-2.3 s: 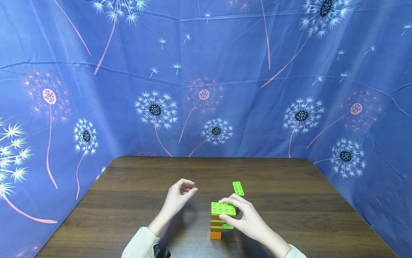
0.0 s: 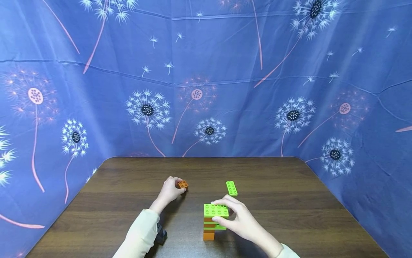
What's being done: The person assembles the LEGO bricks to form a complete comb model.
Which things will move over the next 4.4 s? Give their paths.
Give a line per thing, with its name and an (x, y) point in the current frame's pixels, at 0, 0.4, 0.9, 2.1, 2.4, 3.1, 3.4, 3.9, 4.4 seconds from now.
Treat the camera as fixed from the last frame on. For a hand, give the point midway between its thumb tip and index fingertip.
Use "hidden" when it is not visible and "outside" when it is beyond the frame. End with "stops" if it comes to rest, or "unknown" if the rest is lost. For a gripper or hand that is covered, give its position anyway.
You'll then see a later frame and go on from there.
orange square brick: (183, 185) (187, 181) (197, 180) (210, 205) (210, 207) stops
left hand: (187, 188) (190, 183) (201, 181) (215, 206) (215, 207) stops

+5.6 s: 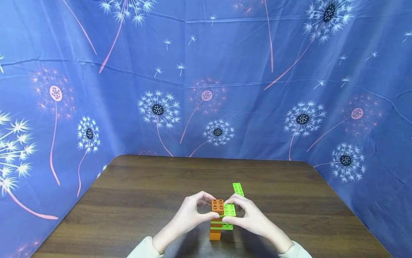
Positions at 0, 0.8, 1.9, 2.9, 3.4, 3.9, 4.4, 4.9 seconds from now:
right hand: (227, 214) (243, 194) (245, 190) (243, 192) (242, 194) (241, 192) stops

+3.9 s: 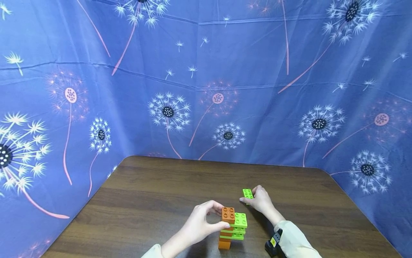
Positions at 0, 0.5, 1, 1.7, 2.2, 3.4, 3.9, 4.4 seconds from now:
flat lime green brick: (248, 195) (248, 195) (249, 194) (244, 191) (240, 197) (237, 212) stops
right hand: (252, 199) (254, 199) (255, 197) (247, 193) (243, 201) (238, 216) (238, 219) (236, 219)

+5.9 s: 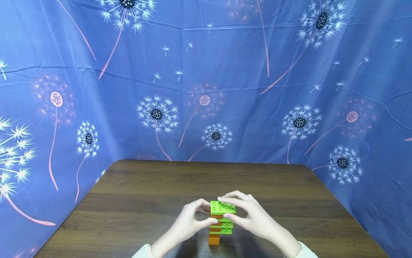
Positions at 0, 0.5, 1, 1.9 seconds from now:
orange square brick: (216, 216) (216, 213) (216, 202) (215, 201)
flat lime green brick: (223, 207) (222, 204) (221, 194) (219, 197)
left hand: (220, 218) (219, 213) (217, 203) (216, 208)
right hand: (225, 211) (233, 206) (233, 195) (228, 199)

